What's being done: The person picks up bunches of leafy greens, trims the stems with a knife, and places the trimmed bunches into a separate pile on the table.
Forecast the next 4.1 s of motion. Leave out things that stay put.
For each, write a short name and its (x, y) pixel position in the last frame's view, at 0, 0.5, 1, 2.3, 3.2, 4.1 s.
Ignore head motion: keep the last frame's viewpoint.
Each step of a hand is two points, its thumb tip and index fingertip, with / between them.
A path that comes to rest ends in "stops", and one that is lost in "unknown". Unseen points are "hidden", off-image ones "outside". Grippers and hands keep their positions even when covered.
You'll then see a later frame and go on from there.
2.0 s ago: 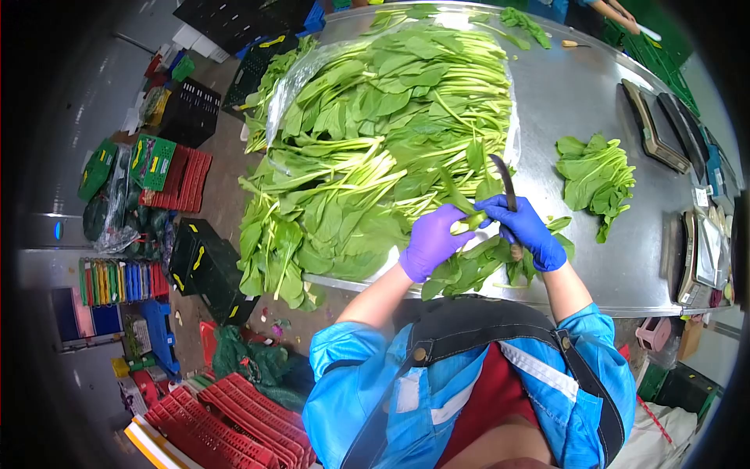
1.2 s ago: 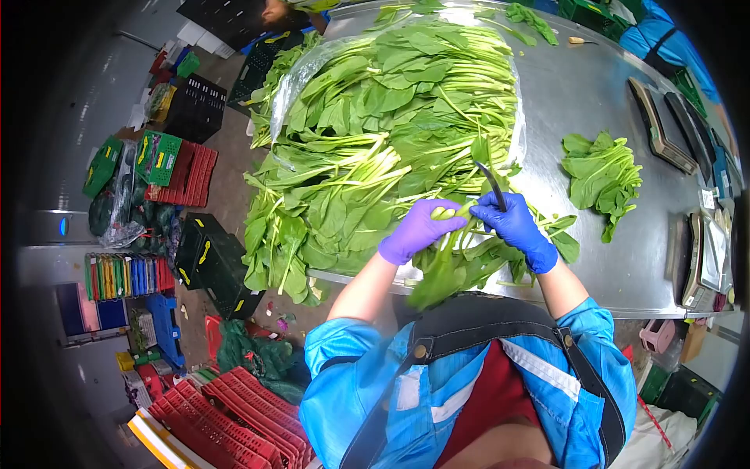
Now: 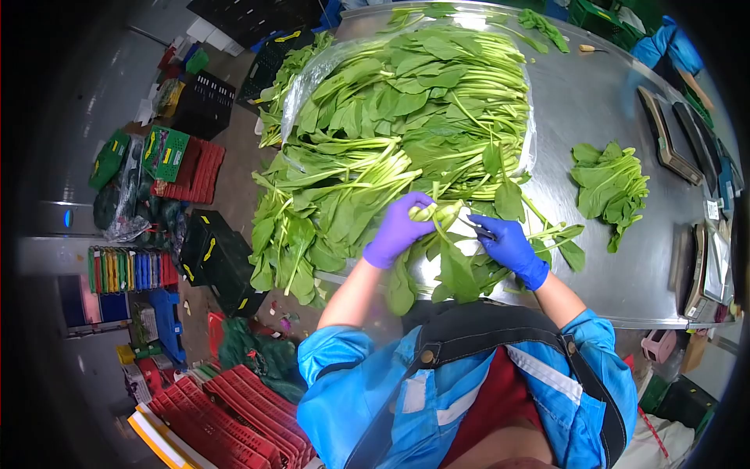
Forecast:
curved dark knife: (483, 231) (483, 221) (492, 209) (504, 220) (490, 207) (532, 190)
bunch of leafy greens: (431, 240) (438, 251) (449, 252) (404, 233) (428, 253) (373, 208)
left hand: (439, 225)/(434, 205) (455, 231)/(452, 214) (446, 231)/(443, 209) (450, 230)/(449, 220) (430, 248)/(428, 221) (327, 176)/(332, 147)
right hand: (481, 235)/(474, 215) (483, 222)/(476, 211) (466, 233)/(464, 224) (495, 221)/(495, 215) (483, 210)/(478, 190) (527, 198)/(527, 176)

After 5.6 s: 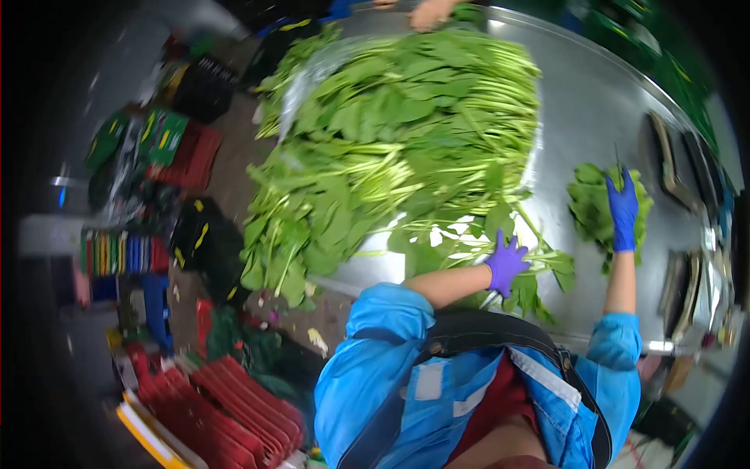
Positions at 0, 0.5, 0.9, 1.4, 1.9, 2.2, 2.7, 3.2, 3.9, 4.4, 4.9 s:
curved dark knife: (620, 178) (571, 208) (542, 216) (539, 223) (549, 237) (519, 224) (520, 242) (526, 261) (514, 254) (514, 248) (504, 242)
handful of loose leaves: (486, 260) (286, 231) (284, 197) stops
bunch of leafy greens: hidden (356, 183) (353, 186) (348, 178) (327, 184) (358, 201) (415, 248) (417, 250) (434, 269) (423, 244) (409, 238)
left hand: (510, 296)/(526, 259) (304, 226)/(301, 221) (367, 208)/(369, 162) (356, 197)/(362, 162) (327, 194)/(316, 163) (389, 236)/(365, 180) (464, 269)/(468, 255) (468, 262)/(477, 244) (469, 258)/(476, 246) (480, 242)/(478, 227) (455, 244)/(459, 221)
right hand: (609, 176)/(623, 166) (560, 213)/(571, 196) (533, 218)/(535, 204) (531, 223)/(533, 211) (542, 238)/(543, 227) (509, 225)/(511, 214) (511, 240)/(512, 229) (515, 261)/(514, 250) (489, 263)/(485, 247) (508, 252)/(507, 240) (501, 246)/(499, 233)

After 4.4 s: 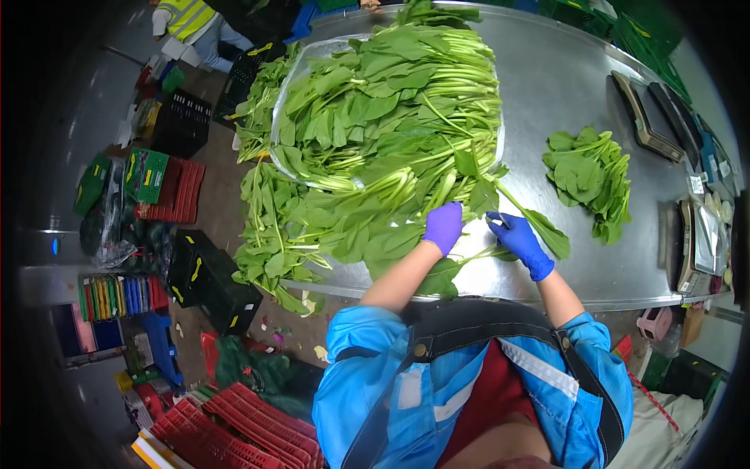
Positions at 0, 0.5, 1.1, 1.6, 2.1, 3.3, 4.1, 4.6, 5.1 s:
curved dark knife: (498, 222) (487, 219) (542, 210) (534, 211) (539, 209) (524, 219) (515, 227) (505, 225) (534, 203)
bunch of leafy greens: (410, 238) (393, 230) (407, 233) (408, 245) (408, 249) (382, 239) (416, 243) (433, 263) (432, 255)
left hand: (463, 223)/(460, 209) (434, 221)/(434, 198) (461, 223)/(459, 206) (460, 239)/(459, 223) (470, 246)/(468, 232) (447, 214)/(434, 184) (467, 245)/(466, 234) (463, 255)/(465, 235) (456, 218)/(446, 193)
right hand: (492, 227)/(489, 216) (485, 222)/(481, 210) (522, 218)/(521, 222) (528, 217)/(537, 195) (531, 211)/(533, 193) (497, 224)/(496, 226) (507, 230)/(507, 218) (493, 228)/(490, 218) (515, 209)/(511, 208)

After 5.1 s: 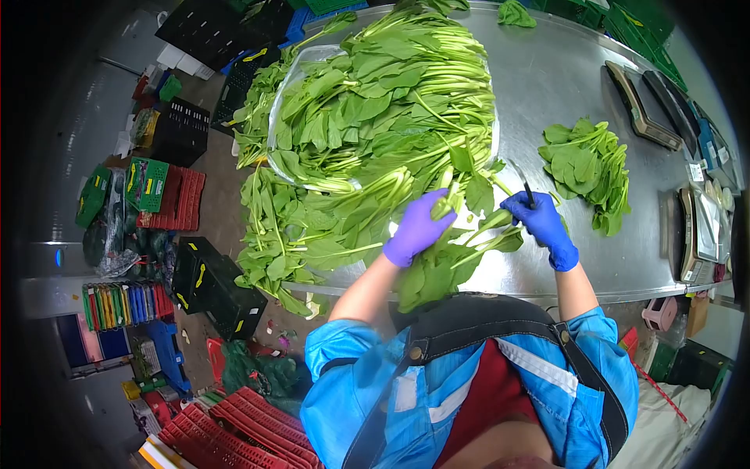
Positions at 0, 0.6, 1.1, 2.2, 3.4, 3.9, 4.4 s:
curved dark knife: (530, 196) (491, 211) (494, 199) (524, 195) (534, 192) (515, 164) (503, 181)
bunch of leafy greens: (431, 252) (426, 248) (388, 229) (393, 222) (397, 235) (518, 182) (594, 168)
left hand: (452, 214)/(441, 190) (468, 222)/(459, 214) (438, 209)/(435, 197) (386, 204)/(396, 183) (435, 235)/(432, 224) (492, 128)/(501, 129) (459, 193)/(465, 180)
right hand: (511, 203)/(507, 202) (474, 206)/(476, 212) (486, 200)/(487, 189) (502, 206)/(500, 210) (526, 218)/(519, 203) (494, 186)/(500, 151) (605, 164)/(623, 165)

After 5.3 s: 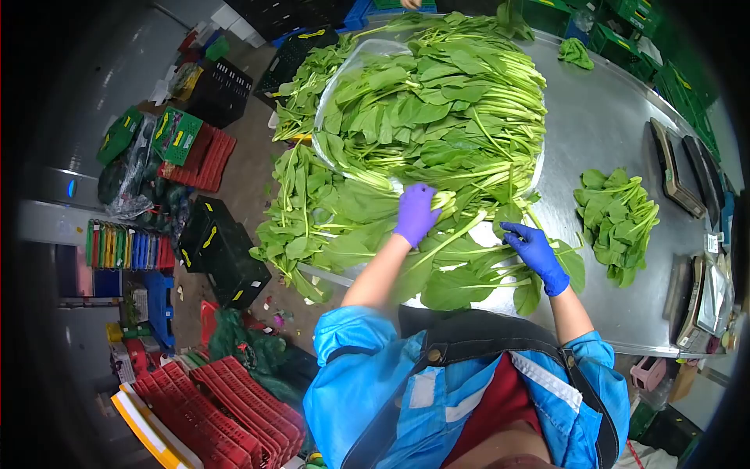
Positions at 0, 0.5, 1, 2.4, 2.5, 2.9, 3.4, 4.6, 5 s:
curved dark knife: (516, 234) (496, 242) (524, 240) (499, 239) (510, 242) (539, 224) (527, 229) (494, 243) (508, 239)
bunch of leafy greens: (393, 209) (443, 258) (449, 272) (440, 245) (438, 245) (424, 245) (395, 234) (446, 262) (416, 253)
left hand: (440, 209)/(434, 189) (485, 261)/(478, 240) (483, 266)/(481, 247) (474, 248)/(478, 235) (467, 242)/(469, 227) (470, 235)/(462, 207) (441, 225)/(436, 212) (470, 258)/(472, 245) (437, 236)/(441, 224)
right hand: (507, 238)/(505, 226) (496, 243)/(487, 225) (498, 254)/(496, 254) (497, 240)/(490, 224) (512, 245)/(506, 234) (514, 230)/(507, 225) (510, 234)/(503, 230) (492, 246)/(486, 227) (497, 244)/(491, 236)

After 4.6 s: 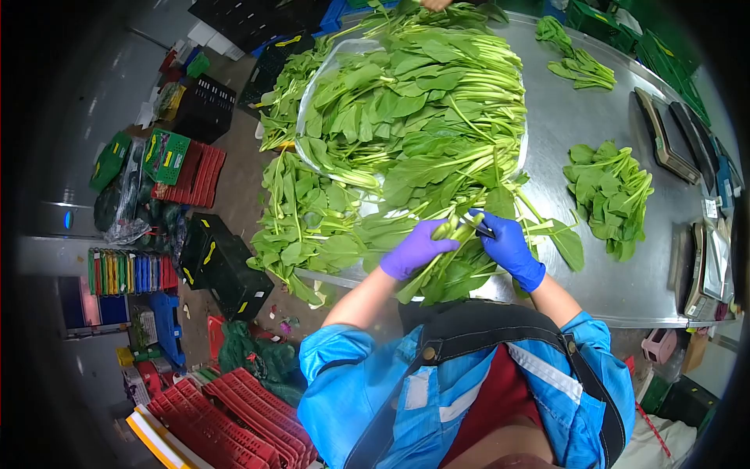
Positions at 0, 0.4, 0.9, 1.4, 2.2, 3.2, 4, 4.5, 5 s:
curved dark knife: (483, 229) (497, 222) (500, 232) (497, 220) (506, 207) (473, 218) (496, 216) (525, 198) hidden
bunch of leafy greens: (436, 252) (405, 246) (400, 238) (437, 256) (352, 212) (430, 238) (441, 249) (412, 205) (591, 186)
left hand: (459, 245)/(460, 233) (425, 227)/(427, 215) (444, 239)/(442, 230) (462, 253)/(463, 236) (393, 183)/(383, 168) (442, 234)/(445, 223) (457, 254)/(463, 240) (387, 173)/(388, 151) (533, 195)/(524, 163)
right hand: (481, 231)/(473, 213) (486, 229)/(480, 222) (492, 235)/(487, 226) (476, 230)/(473, 225) (489, 214)/(483, 201) (474, 217)/(460, 197) (473, 228)/(465, 212) (509, 206)/(512, 176) (585, 182)/(588, 176)

